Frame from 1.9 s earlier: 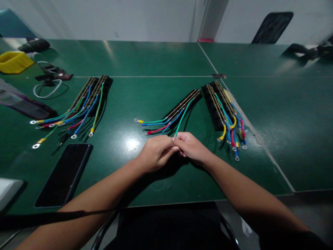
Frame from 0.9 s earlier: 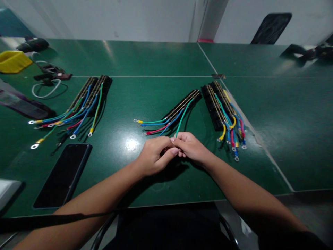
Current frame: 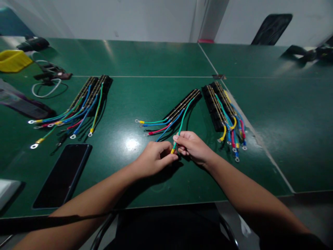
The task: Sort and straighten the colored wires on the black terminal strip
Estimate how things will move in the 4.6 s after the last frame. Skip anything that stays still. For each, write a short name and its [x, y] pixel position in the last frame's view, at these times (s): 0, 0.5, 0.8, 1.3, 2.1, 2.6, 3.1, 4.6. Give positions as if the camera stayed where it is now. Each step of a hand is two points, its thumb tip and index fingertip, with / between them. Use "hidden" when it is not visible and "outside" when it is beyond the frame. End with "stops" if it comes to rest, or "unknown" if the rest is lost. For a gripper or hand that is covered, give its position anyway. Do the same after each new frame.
left hand: [178, 157]/[171, 160] [177, 148]/[170, 153] [176, 147]/[173, 153] [176, 148]/[171, 153] [177, 147]/[175, 155] [176, 147]/[174, 154] stops

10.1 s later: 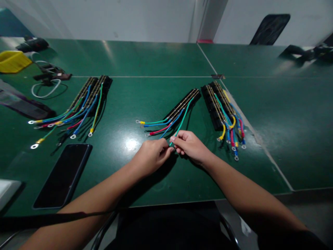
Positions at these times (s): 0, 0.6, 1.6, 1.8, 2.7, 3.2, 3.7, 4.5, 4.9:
left hand: [171, 149]/[166, 151] [171, 147]/[165, 151] [176, 146]/[175, 151] [175, 146]/[170, 152] [176, 146]/[169, 152] [176, 146]/[170, 153] [176, 146]/[170, 152] [177, 146]/[173, 152] [176, 146]/[175, 152]

